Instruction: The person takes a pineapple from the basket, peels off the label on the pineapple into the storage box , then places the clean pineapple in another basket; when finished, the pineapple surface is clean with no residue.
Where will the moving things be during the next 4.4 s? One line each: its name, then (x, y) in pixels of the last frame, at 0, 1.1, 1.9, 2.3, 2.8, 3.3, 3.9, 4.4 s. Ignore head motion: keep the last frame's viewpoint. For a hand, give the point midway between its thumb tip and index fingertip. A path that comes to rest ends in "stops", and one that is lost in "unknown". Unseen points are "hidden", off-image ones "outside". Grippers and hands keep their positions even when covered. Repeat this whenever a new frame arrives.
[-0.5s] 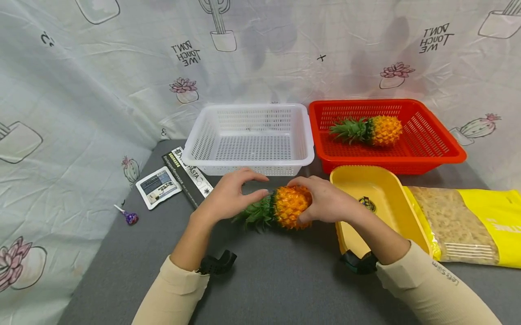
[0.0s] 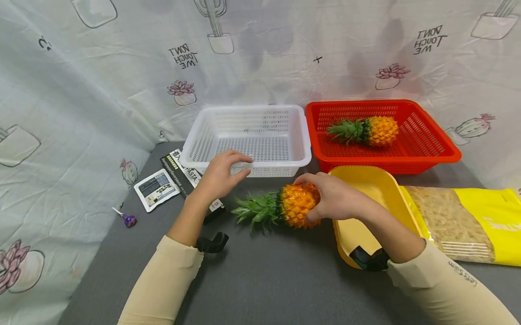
orange pineapple with green leaves: (290, 207) (342, 155) (377, 126) (380, 128) (376, 137) (376, 144) stops
right hand: (299, 202) (355, 151) (393, 116) (395, 118) (390, 132) (391, 141) (385, 141) (385, 143)

